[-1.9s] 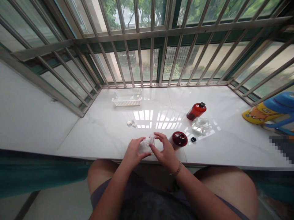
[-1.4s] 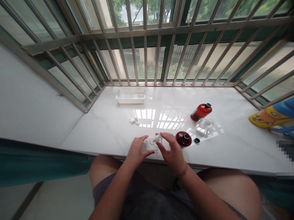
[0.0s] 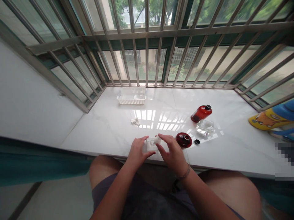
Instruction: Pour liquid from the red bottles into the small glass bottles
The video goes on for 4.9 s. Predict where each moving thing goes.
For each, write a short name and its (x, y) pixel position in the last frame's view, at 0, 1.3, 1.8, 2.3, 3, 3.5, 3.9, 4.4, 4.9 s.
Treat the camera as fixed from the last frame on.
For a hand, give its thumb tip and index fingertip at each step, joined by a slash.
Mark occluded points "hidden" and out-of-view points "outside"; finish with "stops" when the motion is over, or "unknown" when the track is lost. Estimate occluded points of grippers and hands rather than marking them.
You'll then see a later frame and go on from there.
small square glass bottle: (152, 145) (154, 146) (154, 146) (154, 146) (154, 148) (159, 153) (159, 156) stops
white spray pump top: (157, 141) (137, 121) (138, 121) (141, 123) stops
red bottle: (183, 141) (183, 141) (183, 141) (183, 141) (181, 142) (182, 148) (179, 150) (180, 149) (182, 147)
left hand: (153, 153)/(149, 138) (138, 123)/(140, 119) (140, 124)/(141, 119) (144, 129)/(144, 125) (156, 155)/(149, 140) (163, 163)/(154, 143) (163, 165)/(157, 146) stops
right hand: (159, 145)/(159, 136) (162, 159)/(167, 144) (163, 164)/(164, 151) (187, 159)/(186, 153) (173, 145)/(182, 136) (181, 150)/(183, 137) (183, 150)/(179, 139) (183, 149)/(176, 138) (184, 149)/(176, 139)

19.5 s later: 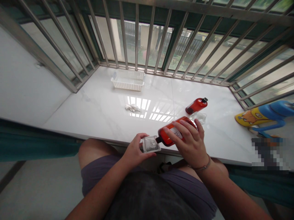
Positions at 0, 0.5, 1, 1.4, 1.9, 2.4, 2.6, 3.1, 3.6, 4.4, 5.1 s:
red bottle: (176, 131) (176, 131) (175, 131) (175, 131) (175, 131) (175, 131) (175, 131) (175, 131) (176, 131) (176, 130) (170, 140)
right hand: (173, 134)/(165, 129) (173, 134)/(164, 130) (172, 135)/(164, 130) (172, 134)/(164, 131) (172, 135)/(163, 131) (173, 135)/(163, 132) (172, 135)/(163, 132) (173, 135)/(162, 133) (172, 135)/(162, 132) (172, 135)/(162, 132) (172, 143)/(166, 132)

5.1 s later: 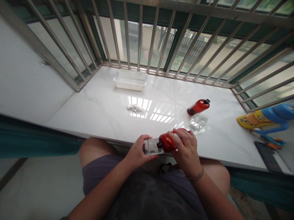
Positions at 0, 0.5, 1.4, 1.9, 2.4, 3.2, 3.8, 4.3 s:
small square glass bottle: (153, 147) (152, 141) (149, 127) stops
red bottle: (172, 141) (174, 133) (171, 128) (171, 128) (171, 128) (172, 126) (173, 132) (173, 133)
black bottle cap: hidden (191, 132) (191, 132) (190, 132) (192, 133) (192, 130) (192, 135) (191, 139)
left hand: (158, 157)/(152, 139) (153, 148)/(148, 133) (149, 132)/(146, 120) (148, 131)/(142, 117) (146, 128)/(144, 122) (181, 136)/(177, 119) (178, 137)/(185, 126) (179, 139)/(187, 128)
right hand: (174, 143)/(169, 133) (169, 137)/(177, 125) (188, 135)/(192, 129) (187, 131)/(192, 127) (189, 132)/(190, 131) (190, 133)/(194, 126) (192, 138)/(193, 130) (188, 141)/(189, 135)

